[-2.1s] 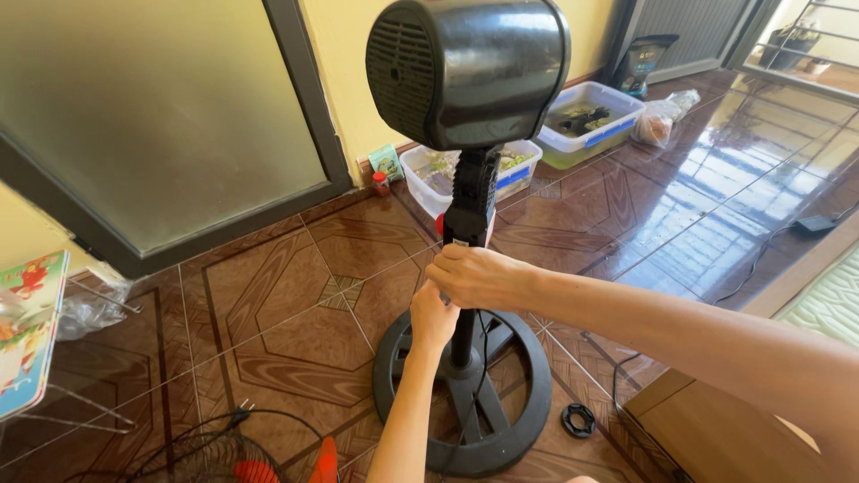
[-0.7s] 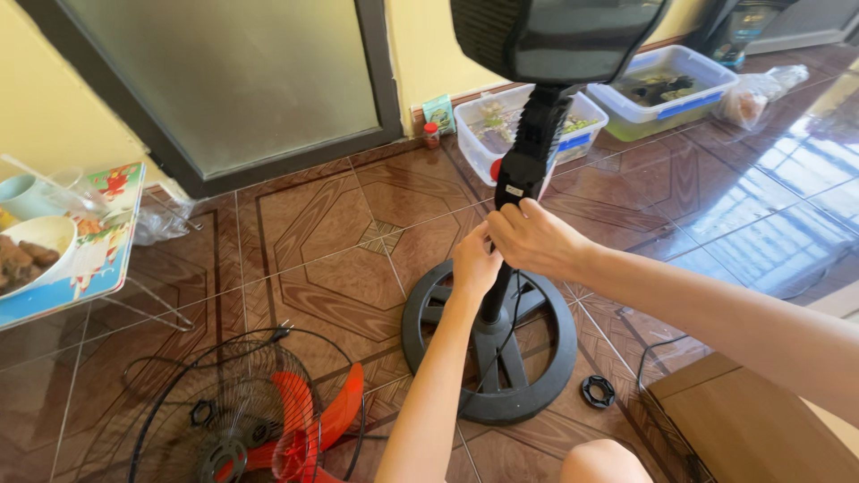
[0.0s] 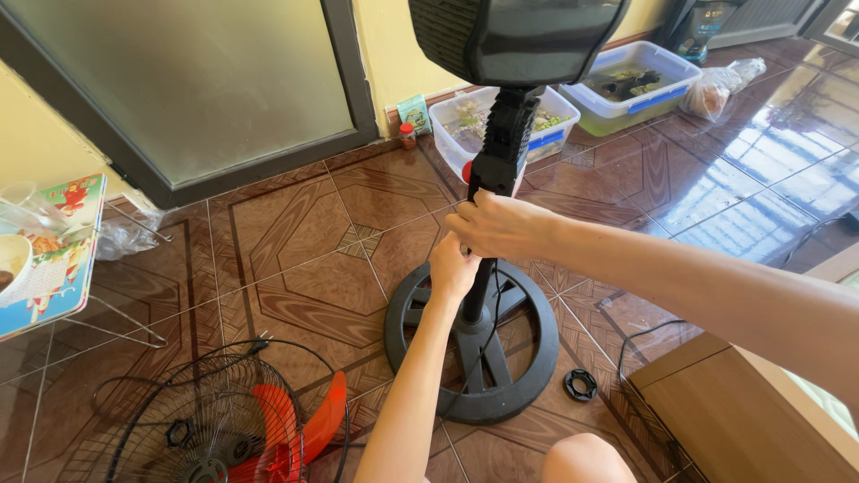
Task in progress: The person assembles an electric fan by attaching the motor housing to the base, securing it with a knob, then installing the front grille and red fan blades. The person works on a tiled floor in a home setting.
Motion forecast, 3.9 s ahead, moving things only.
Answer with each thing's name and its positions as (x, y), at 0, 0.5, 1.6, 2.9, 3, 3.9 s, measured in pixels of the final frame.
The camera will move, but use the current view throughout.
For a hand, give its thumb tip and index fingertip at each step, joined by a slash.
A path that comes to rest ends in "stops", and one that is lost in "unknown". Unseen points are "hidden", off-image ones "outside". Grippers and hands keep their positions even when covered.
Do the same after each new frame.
black fan stand with motor housing: (495, 168) (490, 174) (504, 141) (466, 167) (468, 153) (466, 178)
left hand: (485, 242)/(470, 233) (485, 245)/(475, 233) (540, 151)/(500, 130) (492, 135)/(415, 92) (501, 124)/(416, 92) (479, 102)/(440, 108)

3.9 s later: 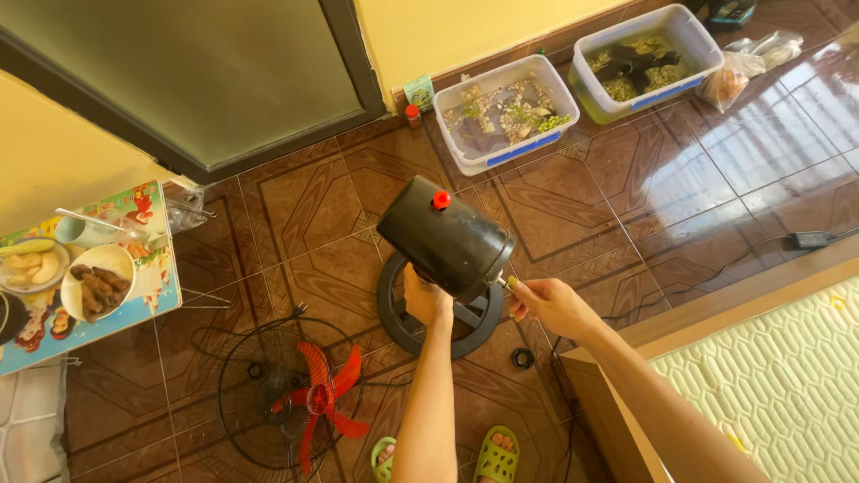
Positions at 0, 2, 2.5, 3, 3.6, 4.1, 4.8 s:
black fan stand with motor housing: (444, 255) (487, 207) stops
black wire rear fan grille: (272, 400) (272, 400) (272, 400) (253, 408) (29, 399) outside (310, 166)
black plastic lock nut: (255, 370) (255, 370) (255, 370) (245, 372) (153, 205) outside (613, 3)
left hand: (443, 264)/(420, 258) (348, 407)/(323, 423) (306, 455)/(312, 460) (317, 469)/(296, 473) outside outside unknown

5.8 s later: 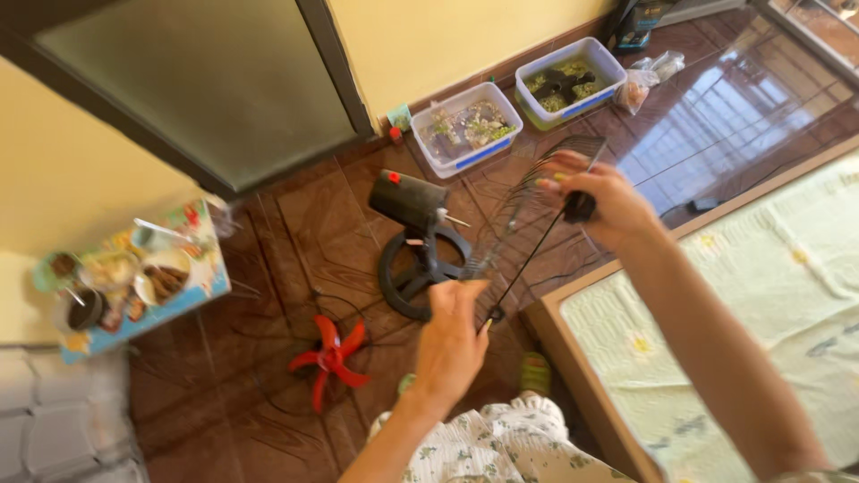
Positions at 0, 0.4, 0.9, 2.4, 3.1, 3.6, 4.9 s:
black wire rear fan grille: (523, 228) (550, 183) (523, 145) (487, 145) stops
black plastic lock nut: (578, 207) (578, 184) (549, 160) (504, 143) (501, 144) stops
left hand: (486, 325)/(479, 281) (499, 288)/(457, 269) (471, 275)/(450, 245) (454, 249)/(429, 227) (444, 250)/(423, 227) (441, 239)/(420, 223) (463, 208)/(437, 173)
right hand: (566, 182)/(556, 156) (558, 177)/(542, 162) (527, 162)/(512, 153) (489, 128)/(472, 121) stops

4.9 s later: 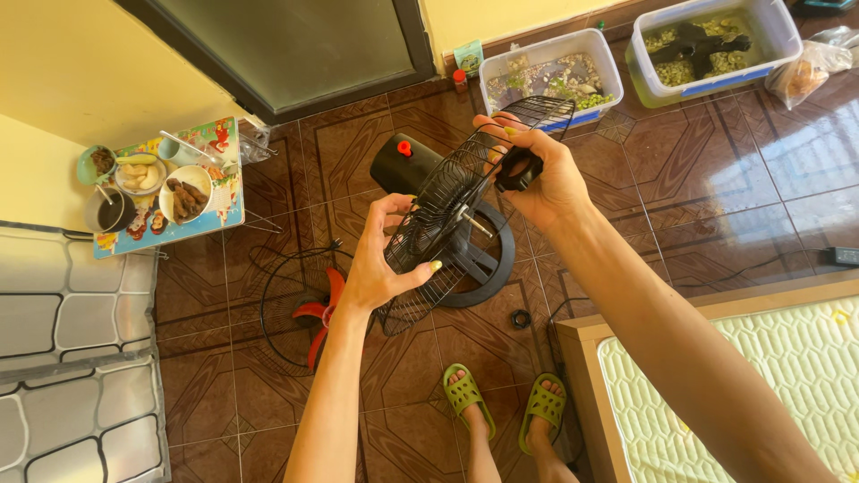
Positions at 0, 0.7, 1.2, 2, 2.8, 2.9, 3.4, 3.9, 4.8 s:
black wire rear fan grille: (463, 204) (471, 200) (492, 202) (479, 187) (464, 192) (459, 194) (468, 196) stops
black plastic lock nut: (518, 169) (548, 175) (528, 262) hidden hidden hidden (501, 280) (507, 261) (472, 230)
left hand: (433, 268)/(411, 200) (445, 276)/(436, 232) (465, 287)/(460, 241) (447, 282)/(437, 230) (432, 282)/(420, 237) (431, 283)/(422, 236) (435, 285)/(427, 239) stops
right hand: (514, 133)/(498, 115) (558, 120)/(522, 126) (515, 226)/(501, 223) (442, 250)/(470, 212) (445, 257)/(461, 222) (447, 255)/(466, 224) (524, 269)/(513, 260) (534, 258)/(525, 252) (464, 240)/(483, 219)

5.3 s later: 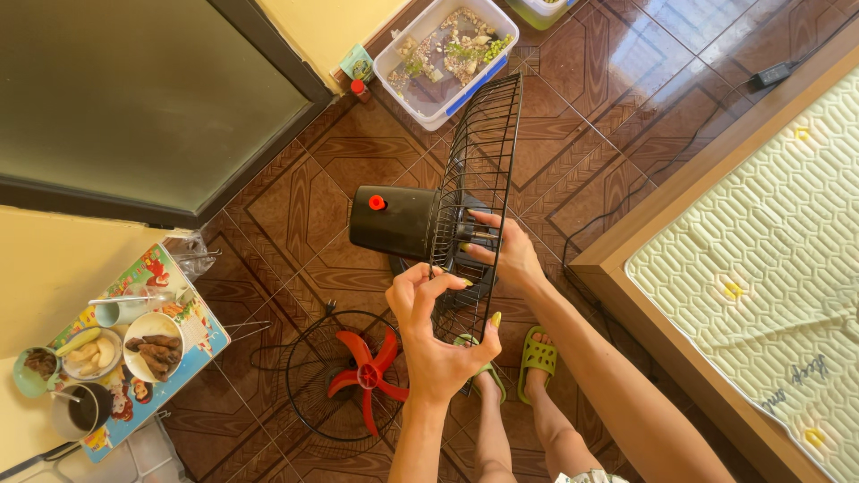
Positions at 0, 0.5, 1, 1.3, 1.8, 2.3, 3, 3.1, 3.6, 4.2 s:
right hand: (469, 251)/(475, 216) (470, 234)/(478, 220) (474, 221)/(483, 231) (476, 240)/(478, 211) (491, 239)/(489, 227) (493, 238)/(486, 220) (480, 233)/(477, 220) (484, 224)/(479, 214) (483, 237)/(478, 223) (482, 242)/(480, 221)

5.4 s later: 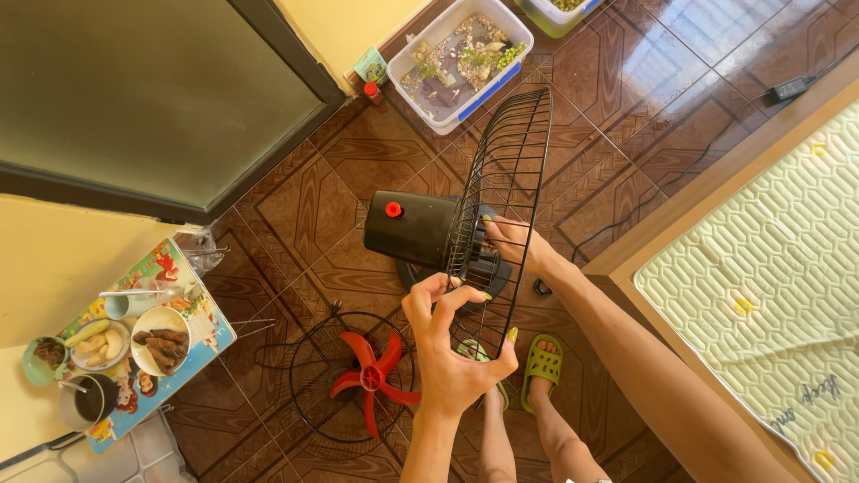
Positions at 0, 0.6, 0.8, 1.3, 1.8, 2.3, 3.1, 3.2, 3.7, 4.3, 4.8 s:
black wire rear fan grille: (497, 225) (500, 227) (502, 229) (502, 227) (501, 229) (500, 231) (500, 234) (501, 236) (502, 246) (495, 245) (500, 239)
left hand: (512, 339)/(482, 296) (518, 337)/(482, 284) (517, 337)/(482, 282) (518, 339)/(449, 272) (521, 342)/(454, 269) (523, 350)/(453, 273) (516, 346)/(448, 276) (512, 348)/(448, 275) (509, 352)/(449, 279) (507, 351)/(439, 274) (504, 359)/(446, 278)
right hand: (486, 224)/(488, 229) (489, 239)/(487, 232) (501, 249)/(498, 230) (488, 254)/(492, 220) (490, 246)/(493, 226) (492, 237)/(486, 223) (491, 242)/(487, 231) (495, 243)/(490, 231) (490, 238)/(486, 234) (488, 250)/(490, 229) (488, 239)/(499, 232)

